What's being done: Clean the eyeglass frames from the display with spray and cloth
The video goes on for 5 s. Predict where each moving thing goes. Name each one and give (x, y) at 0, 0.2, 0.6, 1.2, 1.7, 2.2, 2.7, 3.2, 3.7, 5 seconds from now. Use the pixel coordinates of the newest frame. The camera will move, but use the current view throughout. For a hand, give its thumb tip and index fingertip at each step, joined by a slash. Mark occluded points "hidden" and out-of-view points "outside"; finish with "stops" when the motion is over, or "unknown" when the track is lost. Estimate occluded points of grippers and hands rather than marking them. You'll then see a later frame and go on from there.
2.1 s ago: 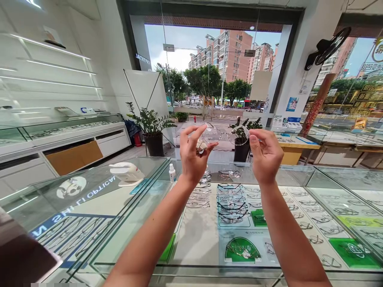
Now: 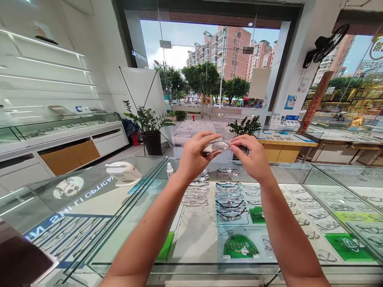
clear thin-rimmed eyeglasses: (221, 144) (221, 145) (221, 148) (222, 142) (223, 148) (235, 164) (236, 171) (241, 173) (246, 163) (255, 170)
cream cleaning cloth: (208, 149) (206, 149) (203, 151) (208, 149) (209, 149) (227, 165) (210, 167) (212, 168) (235, 172) (235, 163)
left hand: (222, 150)/(222, 136) (223, 153)/(222, 137) (222, 155)/(221, 140) (227, 147)/(225, 148) (225, 148)/(222, 152) (226, 166)/(229, 166) (228, 172)/(227, 174) (234, 174)/(232, 174) (250, 161)/(246, 164) (250, 173)/(246, 159)
right hand: (232, 147)/(229, 149) (231, 147)/(229, 150) (229, 150)/(228, 152) (227, 147)/(222, 145) (239, 156)/(239, 160) (262, 171)/(268, 178) (260, 174)/(265, 180) (251, 174)/(257, 181) (248, 167)/(247, 172) (259, 172)/(266, 179)

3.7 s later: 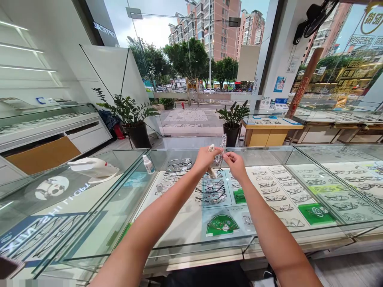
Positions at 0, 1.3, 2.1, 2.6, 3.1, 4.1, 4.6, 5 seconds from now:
clear thin-rimmed eyeglasses: (222, 151) (227, 158) (228, 159) (228, 158) (229, 158) (220, 159) (217, 160) (216, 159)
cream cleaning cloth: (211, 161) (205, 153) (209, 155) (205, 152) (207, 154) (191, 154) (191, 159) (190, 157)
left hand: (224, 149)/(222, 152) (219, 162)/(217, 148) (222, 164)/(218, 150) (220, 164)/(216, 150) (221, 164)/(218, 149) (210, 160)/(210, 161) (209, 166)/(209, 164) (209, 163)/(208, 161)
right hand: (223, 155)/(223, 160) (232, 160)/(239, 166) (235, 157)/(243, 166) (233, 157)/(241, 165) (234, 158)/(242, 165) (232, 154)/(240, 167) stops

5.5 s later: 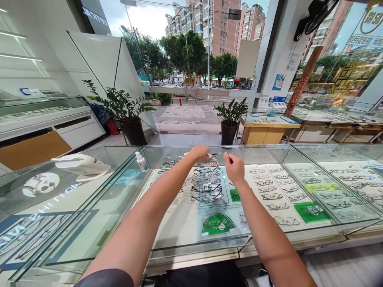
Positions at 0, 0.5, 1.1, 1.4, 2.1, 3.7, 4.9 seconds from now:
clear thin-rimmed eyeglasses: (212, 156) (195, 150) (180, 153) (182, 154) (186, 161) (183, 161) (192, 161)
cream cleaning cloth: (187, 155) (176, 151) (161, 164) (160, 164) (169, 168) (164, 178) (112, 185)
left hand: (207, 161)/(207, 158) (192, 149)/(191, 152) (178, 159)/(180, 160) (178, 159)/(180, 161) (185, 164)/(185, 167) (180, 165)/(183, 168) (151, 173)/(137, 173)
right hand: (225, 154)/(232, 166) (209, 160)/(208, 162) (183, 163)/(185, 164) (195, 158)/(195, 159) (190, 164)/(187, 160) (177, 174)/(178, 166) (187, 166)/(186, 160)

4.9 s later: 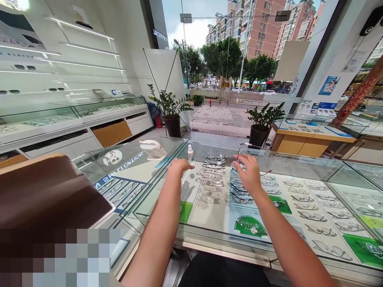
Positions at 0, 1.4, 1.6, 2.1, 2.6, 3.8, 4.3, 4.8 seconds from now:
cream cleaning cloth: (171, 166) (177, 177) (177, 177) (177, 177) (177, 177) (177, 177) (177, 177) (182, 174)
small white spray bottle: (190, 153) (223, 159) (225, 160) (226, 161) (230, 163) (192, 150) stops
left hand: (197, 163)/(186, 160) (223, 151)/(223, 162) (225, 153)/(224, 162) (231, 158)/(225, 165) (235, 162)/(228, 167) (193, 154)/(191, 150) (193, 156)/(186, 147) (189, 157)/(184, 158)
right hand: (235, 162)/(233, 156) (230, 165)/(226, 167) (228, 166)/(225, 168) (239, 158)/(234, 160) (240, 158)/(233, 161) (245, 155)/(240, 157) stops

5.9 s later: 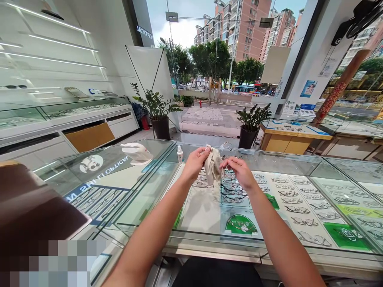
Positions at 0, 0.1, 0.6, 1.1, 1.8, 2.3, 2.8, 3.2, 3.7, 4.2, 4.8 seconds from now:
clear thin-rimmed eyeglasses: (222, 158) (220, 158) (222, 158) (222, 158) (220, 155) (227, 157) (226, 160) (226, 163) (225, 163) (228, 158) (245, 147)
cream cleaning cloth: (212, 167) (213, 165) (214, 166) (215, 164) (214, 164) (219, 172) (221, 174) (221, 172) (218, 171) (217, 168) (223, 204)
left hand: (212, 150)/(211, 153) (214, 151)/(212, 154) (221, 156)/(219, 166) (221, 156)/(219, 160) (215, 151)/(220, 155) (222, 157)/(226, 165) (225, 161)/(226, 170) (230, 164)/(228, 165) (228, 162)/(228, 162) (219, 153)/(220, 164) (238, 192)/(241, 200)
right hand: (228, 160)/(223, 168) (225, 163)/(220, 171) (222, 165)/(219, 174) (219, 165)/(217, 174) (220, 164)/(217, 172) (231, 156)/(226, 160) (230, 156)/(224, 156) (228, 157)/(222, 157) (226, 159)/(220, 157) (236, 154)/(230, 152) (246, 149)/(241, 148)

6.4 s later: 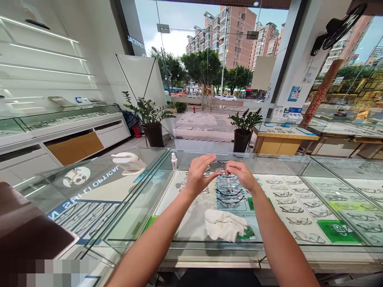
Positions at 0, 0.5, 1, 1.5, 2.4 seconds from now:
clear thin-rimmed eyeglasses: (218, 167) (226, 157) (222, 124) stops
left hand: (221, 174)/(217, 159) (223, 161)/(214, 146) (220, 132)/(203, 116) (222, 136)/(206, 120) (221, 134)/(208, 120)
right hand: (226, 167)/(228, 177) (239, 153)/(235, 148) (239, 136)/(245, 117) (241, 137)/(244, 120) (243, 136)/(246, 120)

